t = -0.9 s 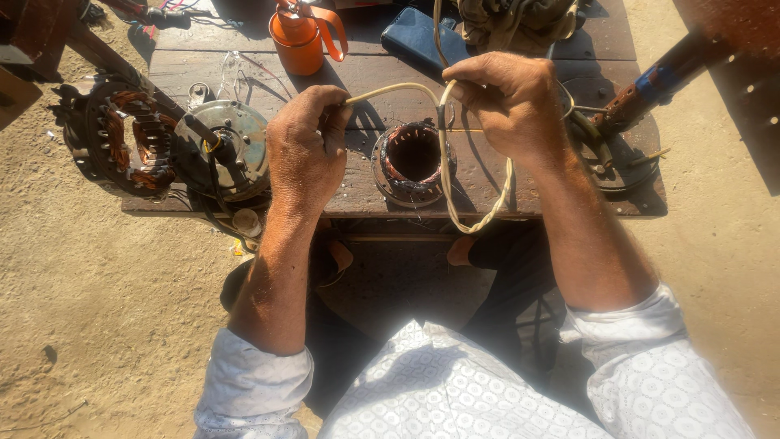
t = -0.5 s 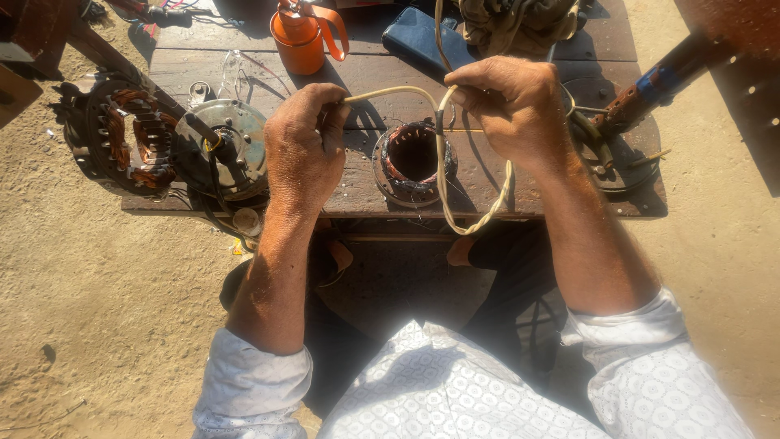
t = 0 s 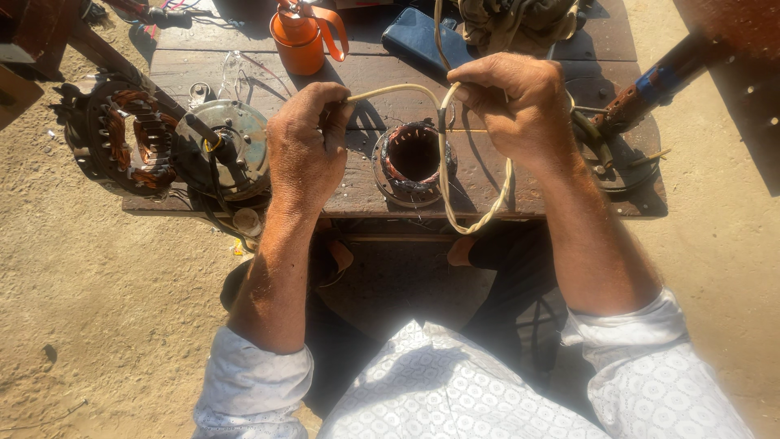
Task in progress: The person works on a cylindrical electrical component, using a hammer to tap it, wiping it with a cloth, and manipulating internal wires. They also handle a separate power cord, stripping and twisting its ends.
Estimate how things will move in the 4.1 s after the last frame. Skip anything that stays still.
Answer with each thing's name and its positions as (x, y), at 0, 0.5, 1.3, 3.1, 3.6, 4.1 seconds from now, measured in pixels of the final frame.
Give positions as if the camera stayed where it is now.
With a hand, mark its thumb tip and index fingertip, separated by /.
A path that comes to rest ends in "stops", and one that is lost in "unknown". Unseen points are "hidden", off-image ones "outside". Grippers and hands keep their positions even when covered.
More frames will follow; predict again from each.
cream twisted power cord: (463, 230) (467, 231) (465, 231) (276, 258) outside outside
left hand: (347, 106)/(346, 97) (351, 107)/(350, 98) (347, 110)/(348, 101) (51, 354)/(115, 341) outside (38, 255)/(79, 223)
right hand: (458, 85)/(454, 78) (462, 88)/(458, 79) (454, 87)/(450, 79) (428, 174)/(426, 161) unknown

